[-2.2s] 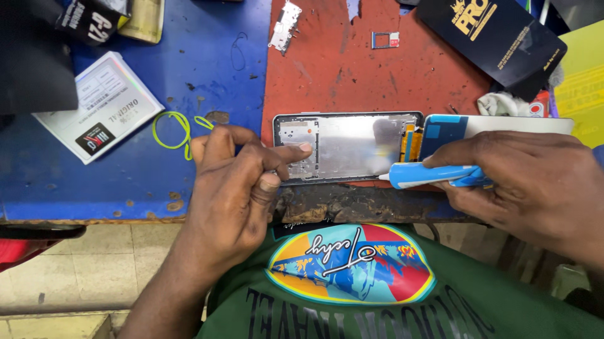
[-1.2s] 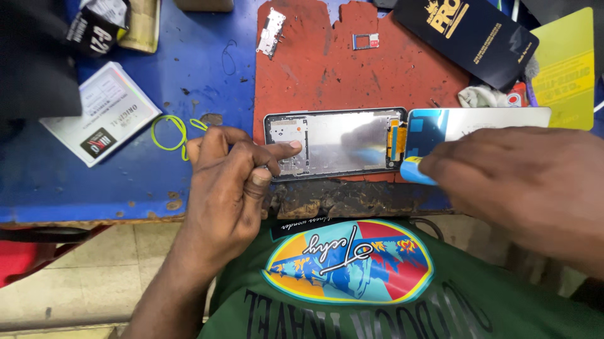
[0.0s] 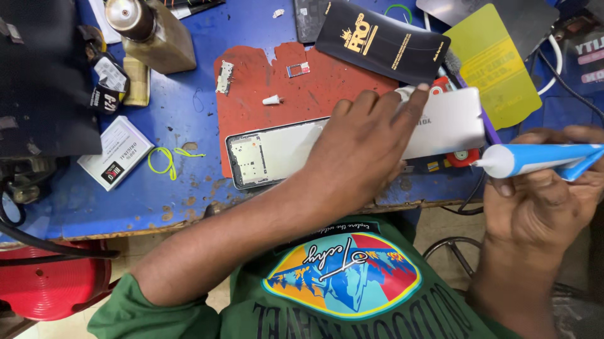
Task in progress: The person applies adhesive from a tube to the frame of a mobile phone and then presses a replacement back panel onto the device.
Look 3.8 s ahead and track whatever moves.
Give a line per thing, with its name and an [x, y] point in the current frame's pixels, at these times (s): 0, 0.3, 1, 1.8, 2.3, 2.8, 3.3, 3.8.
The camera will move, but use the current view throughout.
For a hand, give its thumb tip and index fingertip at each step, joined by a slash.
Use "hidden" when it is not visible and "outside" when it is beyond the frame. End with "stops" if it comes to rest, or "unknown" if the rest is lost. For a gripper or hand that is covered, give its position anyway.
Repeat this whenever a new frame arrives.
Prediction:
blue and white glue tube: [540, 158] [487, 156] [410, 157] [403, 154] [384, 146] [379, 123] [375, 103] [383, 38]
replacement phone display panel: [434, 124] [307, 115] [282, 162] [283, 160] [284, 161] [283, 160] [285, 161] [288, 164]
left hand: [395, 163]/[420, 83] [349, 182]/[307, 76] [317, 200]/[278, 115] [317, 198]/[280, 114] [318, 201]/[281, 117] [316, 198]/[278, 116] [318, 196]/[280, 116] [321, 196]/[284, 120]
right hand: [534, 174]/[569, 141] [480, 164]/[535, 145] [395, 159]/[440, 141] [388, 157]/[413, 134] [364, 164]/[390, 125] [363, 126]/[383, 96] [366, 105]/[379, 81] [381, 59]/outside

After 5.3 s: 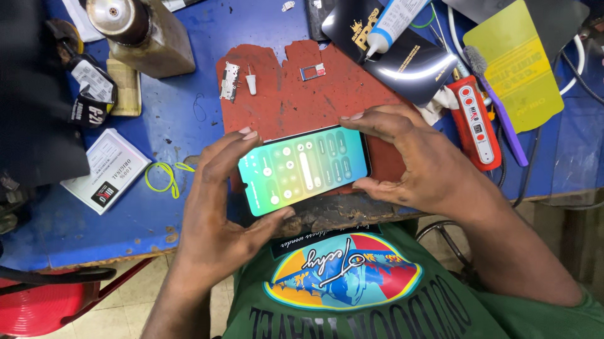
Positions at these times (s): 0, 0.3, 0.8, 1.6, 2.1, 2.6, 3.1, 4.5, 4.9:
phone body frame: [304, 170] [302, 166] [290, 169] [293, 169] [288, 166] [285, 177] [276, 191] [254, 203] [216, 221]
replacement phone display panel: [304, 169] [302, 165] [295, 165] [303, 165] [295, 165] [294, 172] [291, 191] [258, 202] [219, 226]
left hand: [290, 211]/[251, 138] [284, 204]/[252, 135] [275, 204]/[242, 135] [201, 221]/[199, 202] [274, 219]/[254, 174] [278, 223]/[253, 180] [254, 207]/[222, 192] [254, 215]/[246, 182] [223, 230]/[218, 193]
right hand: [358, 189]/[353, 121] [355, 190]/[350, 121] [352, 193]/[336, 157] [354, 188]/[336, 167] [343, 186]/[327, 165] [326, 186]/[308, 123] [322, 195]/[318, 165] [295, 215]/[299, 198] [258, 242]/[266, 222]

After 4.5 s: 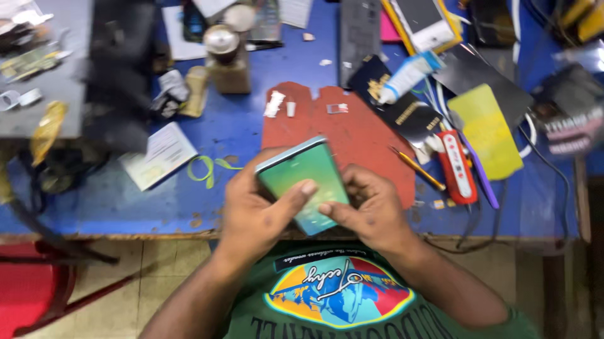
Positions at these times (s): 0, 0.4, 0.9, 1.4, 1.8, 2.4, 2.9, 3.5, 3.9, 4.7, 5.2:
blue and white glue tube: [409, 76] [409, 76] [410, 71] [353, 93] [254, 139] [263, 140] [278, 143] [277, 144] [280, 145] [313, 81] hidden
phone body frame: [304, 184] [269, 198] [244, 212] [266, 211] [250, 202] [256, 198] [270, 197] [272, 197] [275, 196] [250, 208] [188, 219]
replacement phone display panel: [304, 186] [271, 202] [244, 214] [266, 214] [251, 204] [257, 200] [271, 199] [272, 199] [276, 198] [250, 210] [188, 221]
small white glue cap: [291, 108] [291, 108] [291, 108] [291, 108] [291, 108] [314, 81] [296, 109] [296, 125] [295, 121] outside hidden
left hand: [310, 185]/[305, 165] [278, 201]/[278, 174] [258, 209]/[264, 184] [278, 213]/[288, 186] [268, 196]/[264, 145] [267, 197]/[273, 170] [280, 197]/[288, 160] [280, 197]/[288, 160] [284, 195]/[290, 168] [255, 199]/[262, 151] [194, 212]/[198, 180]
right hand: [325, 207]/[329, 195] [295, 223]/[302, 209] [402, 117]/[388, 95] [347, 112]/[359, 82] [300, 114]/[291, 98] [303, 92]/[303, 77] [297, 111]/[297, 91] [297, 129]/[298, 112] [294, 123]/[291, 101] [324, 78]/[305, 55] unknown

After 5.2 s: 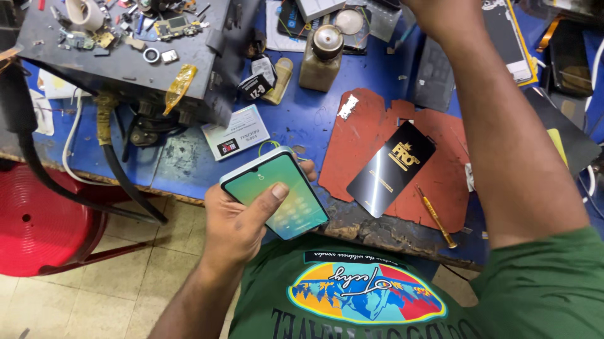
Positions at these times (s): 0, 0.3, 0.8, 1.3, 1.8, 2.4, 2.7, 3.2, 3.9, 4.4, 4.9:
phone body frame: [275, 192] [261, 196] [292, 189] [311, 195] [276, 202] [190, 239] [224, 245] [278, 245] [86, 195] [186, 230] [333, 215]
replacement phone display panel: [275, 194] [261, 197] [290, 193] [309, 198] [277, 204] [190, 241] [225, 247] [278, 247] [86, 195] [184, 234] [334, 217]
yellow-green rubber band: [269, 147] [269, 147] [269, 147] [269, 147] [269, 147] [268, 146] [284, 150] [343, 175] [324, 204] [374, 204] [381, 206]
left hand: [283, 187]/[289, 159] [264, 190]/[266, 158] [263, 187]/[262, 153] [290, 193]/[288, 158] [264, 201]/[262, 168] [200, 232]/[199, 202] [235, 239]/[231, 184] [288, 238]/[291, 210] [18, 190]/[40, 134] [95, 210]/[127, 162] [334, 232]/[333, 195]

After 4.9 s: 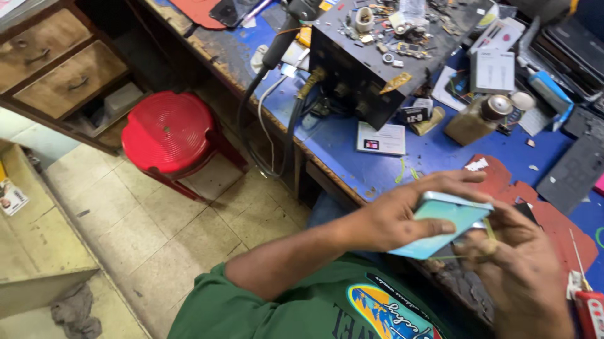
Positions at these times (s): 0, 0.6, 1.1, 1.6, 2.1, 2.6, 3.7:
phone body frame: [441, 224] [429, 229] [428, 186] [433, 189] [428, 188] [434, 193] [432, 198]
replacement phone display panel: [441, 226] [428, 230] [428, 186] [433, 189] [428, 188] [434, 193] [432, 198]
yellow-green rubber band: [472, 247] [444, 218] [420, 199] [416, 190] [420, 186] [423, 193] hidden
left hand: [451, 228]/[471, 199] [449, 231]/[471, 182] [427, 165]/[425, 127] [427, 164]/[417, 128] [424, 163]/[411, 130] [430, 171]/[418, 132] [178, 123]/[182, 123]
right hand: [490, 245]/[480, 203] [446, 227]/[447, 204] [462, 261]/[469, 254] [457, 265]/[461, 259] [469, 249]/[474, 232] [527, 239]/[517, 235] [437, 233]/[467, 180]

